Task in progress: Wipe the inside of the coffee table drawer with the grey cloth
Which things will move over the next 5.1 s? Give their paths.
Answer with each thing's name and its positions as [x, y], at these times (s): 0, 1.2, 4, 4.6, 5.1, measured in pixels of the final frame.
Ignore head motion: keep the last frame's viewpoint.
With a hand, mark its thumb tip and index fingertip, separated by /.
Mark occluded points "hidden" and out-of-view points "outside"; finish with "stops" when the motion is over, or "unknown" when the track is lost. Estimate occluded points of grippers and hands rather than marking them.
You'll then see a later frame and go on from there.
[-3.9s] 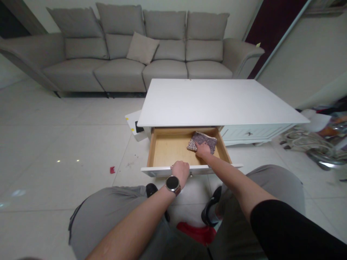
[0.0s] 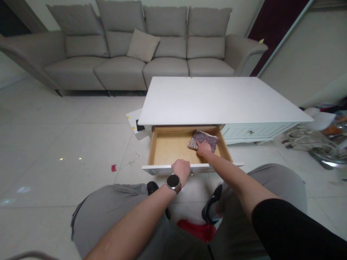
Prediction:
grey patterned cloth: [203, 141] [207, 139] [163, 137] [197, 137] [217, 150]
right hand: [198, 149]/[197, 140] [203, 143]/[207, 137] [162, 140]/[156, 134] [195, 140]/[194, 141] [203, 145]/[204, 140]

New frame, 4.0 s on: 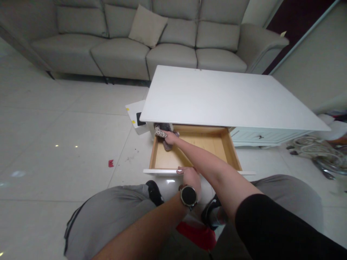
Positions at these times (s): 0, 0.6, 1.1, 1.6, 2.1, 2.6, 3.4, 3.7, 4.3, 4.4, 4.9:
grey patterned cloth: [166, 136] [203, 138] [223, 154] [219, 156] [213, 148] [205, 140] [182, 142] [213, 141] [212, 140] [210, 140] [170, 140]
right hand: [166, 139]/[159, 132] [200, 141]/[199, 141] [208, 147]/[210, 142] [210, 149]/[212, 145] [212, 159]/[205, 149] [200, 147]/[198, 137] [177, 155]/[174, 143] [207, 151]/[206, 139] [207, 149]/[205, 138] [205, 149]/[202, 139] [162, 151]/[162, 140]

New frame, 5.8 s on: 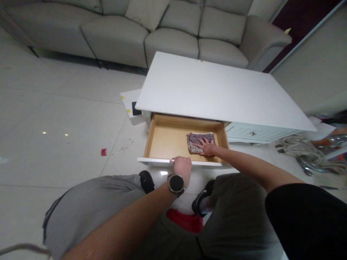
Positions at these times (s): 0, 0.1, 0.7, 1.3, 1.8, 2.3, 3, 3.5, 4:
grey patterned cloth: [201, 143] [208, 144] [208, 135] [208, 135] [177, 133] [165, 137] [186, 147] [209, 147] hidden
right hand: [198, 155]/[193, 143] [203, 155]/[199, 144] [204, 143]/[201, 133] [202, 143]/[200, 132] [171, 143]/[169, 133] [154, 146]/[156, 138] [183, 157]/[179, 148] [207, 155]/[202, 147] unknown

